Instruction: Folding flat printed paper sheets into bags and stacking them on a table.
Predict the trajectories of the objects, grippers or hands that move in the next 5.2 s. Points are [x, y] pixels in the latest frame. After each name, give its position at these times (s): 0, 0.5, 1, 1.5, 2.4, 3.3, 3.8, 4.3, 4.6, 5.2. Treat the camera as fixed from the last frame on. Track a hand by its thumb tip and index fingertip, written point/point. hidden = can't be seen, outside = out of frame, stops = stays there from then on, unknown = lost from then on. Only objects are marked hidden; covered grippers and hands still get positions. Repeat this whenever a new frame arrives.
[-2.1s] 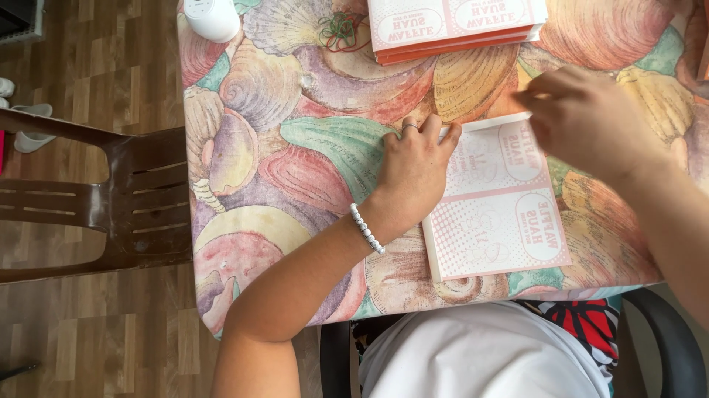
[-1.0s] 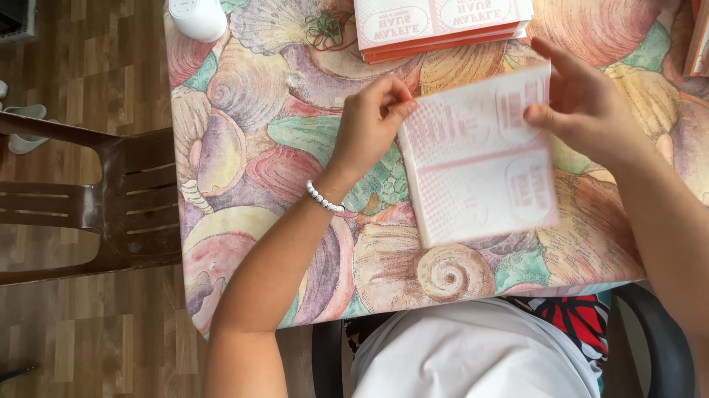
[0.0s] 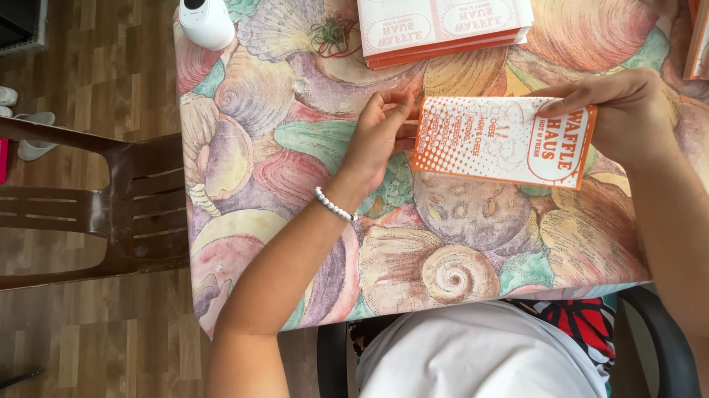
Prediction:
orange and white Waffle Haus paper bag sheet: [502, 140] [475, 141] [506, 139] [505, 140] [502, 138] [495, 156] [496, 152] [510, 198] [481, 164] [499, 147]
left hand: [413, 101]/[411, 101] [426, 94]/[429, 82] [467, 132]/[455, 92] [463, 128]/[460, 107] [461, 144]/[467, 139] [457, 145]/[454, 138] [458, 142]/[455, 137] [469, 149]/[461, 147] [435, 118]/[427, 108] [428, 127]/[422, 137]
right hand: [560, 113]/[546, 113] [540, 157]/[532, 38] [507, 125]/[514, 70] [507, 129]/[517, 80] [506, 165]/[523, 140] [567, 148]/[565, 91] [563, 130]/[560, 117] [569, 117]/[578, 106] [471, 114]/[495, 71] [453, 182]/[468, 181]

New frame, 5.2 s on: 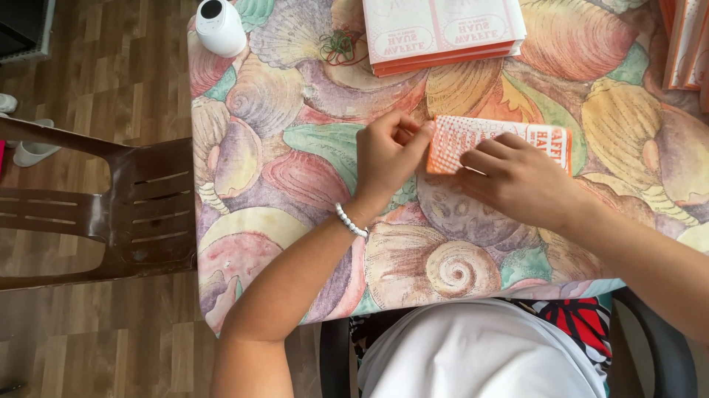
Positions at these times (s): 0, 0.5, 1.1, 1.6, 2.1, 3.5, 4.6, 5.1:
orange and white Waffle Haus paper bag sheet: [498, 145] [499, 148] [503, 152] [502, 153] [499, 157] [492, 154] hidden outside
left hand: [432, 126]/[426, 136] [456, 170]/[462, 136] [458, 180]/[461, 139] [459, 179]/[460, 138] [457, 182]/[465, 138] [456, 181]/[461, 140] [433, 98]/[425, 49] [399, 61]/[404, 49]
right hand: [456, 178]/[470, 177] [484, 190]/[470, 188] [551, 190]/[538, 179] [549, 186]/[542, 181] [482, 138]/[477, 131] [479, 139]/[476, 133] unknown

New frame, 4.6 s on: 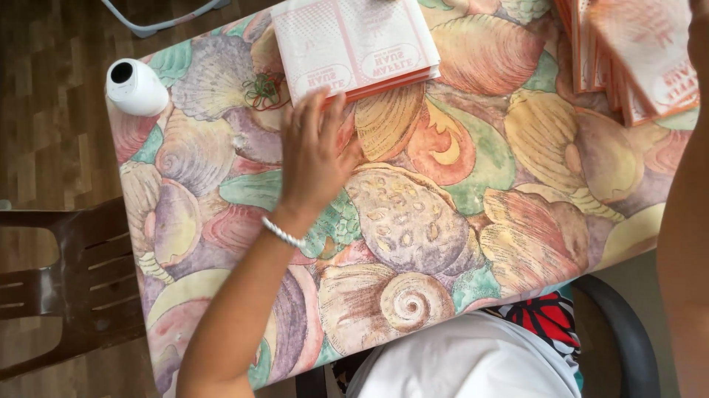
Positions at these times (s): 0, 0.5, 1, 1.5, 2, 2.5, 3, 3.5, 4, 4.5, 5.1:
white and orange printed paper sheets: [354, 42] [349, 49] [343, 44] [349, 47] [356, 47] [354, 50] [350, 52] [356, 53] [338, 77] [350, 77] [356, 71]
small cream bottle: hidden hidden hidden hidden hidden hidden hidden hidden [365, 31] outside outside
left hand: [362, 138]/[342, 95] [324, 105]/[326, 93] [304, 91]/[295, 81] [310, 97]/[287, 78] [320, 102]/[300, 88] [311, 96]/[314, 94] [310, 92]/[312, 93] [320, 101]/[311, 91] [252, 85]/[281, 92] [287, 95]/[283, 90] [272, 88]/[273, 79]

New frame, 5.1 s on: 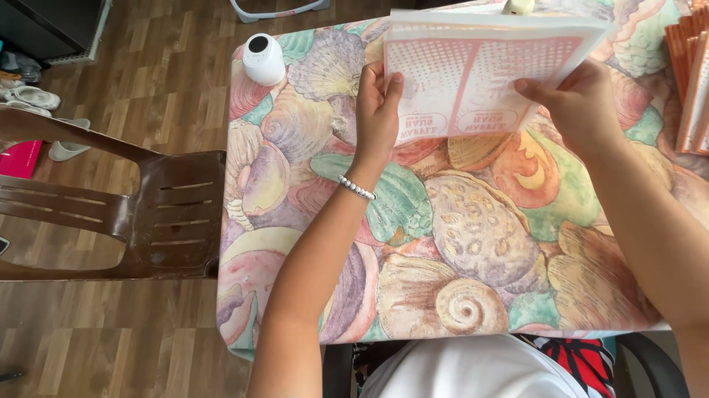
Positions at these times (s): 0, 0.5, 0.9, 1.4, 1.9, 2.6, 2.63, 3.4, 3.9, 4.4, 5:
white and orange printed paper sheets: [476, 77] [494, 108] [492, 112] [503, 111] [505, 116] [506, 117] [505, 117] [503, 114] [504, 112] [503, 129] [530, 247]
left hand: [399, 76]/[398, 70] [420, 110]/[419, 94] [416, 118]/[417, 108] [429, 120]/[429, 111] [426, 124]/[429, 133] [429, 127]/[431, 132] [429, 127]/[432, 130] [428, 128]/[431, 129] [427, 128]/[428, 119] [438, 135]/[436, 143] [463, 183]/[452, 161]
right hand: [516, 88]/[523, 68] [538, 120]/[547, 100] [542, 124]/[553, 100] [548, 128]/[560, 100] [553, 122]/[563, 105] [551, 124]/[555, 110] [551, 124]/[555, 110] [548, 128]/[551, 114] [562, 106]/[630, 36] [506, 78]/[520, 88] [510, 176]/[503, 170]

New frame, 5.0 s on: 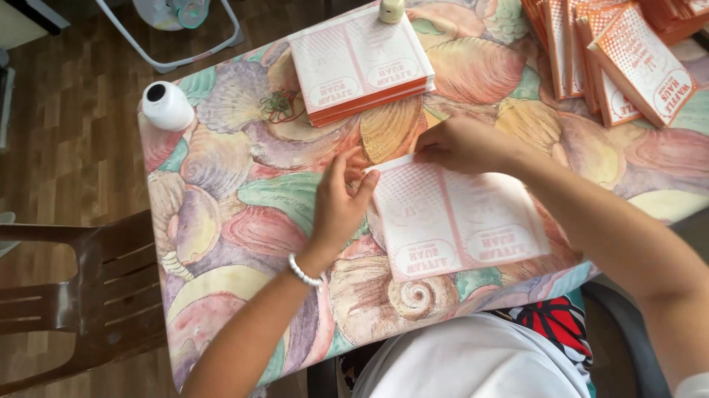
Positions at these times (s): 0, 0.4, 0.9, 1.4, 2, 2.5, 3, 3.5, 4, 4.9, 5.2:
white and orange printed paper sheets: [454, 216] [442, 209] [442, 208] [444, 209] stops
left hand: [375, 173]/[363, 154] [372, 170]/[375, 164] [371, 168]/[375, 167] [368, 169]/[375, 168] [370, 169]/[379, 172] [381, 171]/[376, 177] [383, 171]/[373, 179] [365, 176]/[362, 180] [377, 187]/[387, 166] [389, 188]/[398, 164] [388, 190]/[404, 163]
right hand: [420, 154]/[414, 150] [409, 156]/[403, 157] [420, 159]/[420, 156] [423, 158]/[428, 159] [431, 160]/[433, 165] [430, 165]/[426, 168] [431, 169]/[405, 169] [428, 170]/[400, 169] [427, 171]/[403, 168] [446, 162]/[446, 167] [451, 162]/[463, 171]

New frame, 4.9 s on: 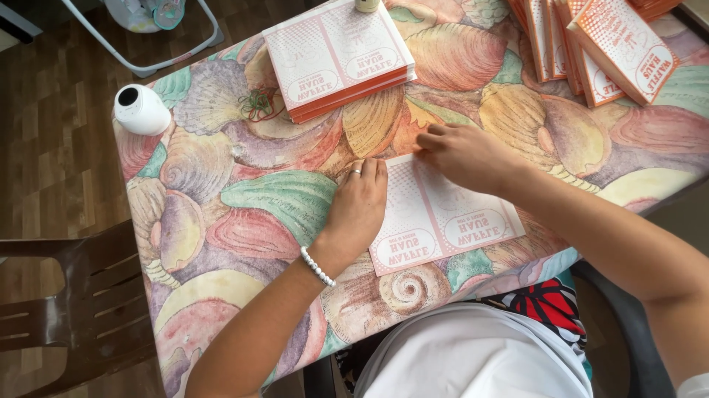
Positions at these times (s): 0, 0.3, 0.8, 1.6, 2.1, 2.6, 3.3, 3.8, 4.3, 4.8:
left hand: [373, 185]/[381, 160] [372, 187]/[387, 159] [375, 186]/[392, 159] [393, 183]/[400, 159] [402, 171]/[419, 146] [403, 172]/[425, 147] [364, 185]/[378, 166] [360, 187]/[376, 166] [358, 191]/[375, 167] [361, 194]/[365, 173]
right hand: [430, 155]/[430, 160] [435, 154]/[447, 163] [435, 154]/[445, 164] [465, 147]/[447, 147] [469, 146]/[441, 145] [493, 139]/[473, 141] [481, 155]/[480, 150] [432, 168]/[427, 168] [401, 172]/[404, 173] [476, 148]/[475, 147]

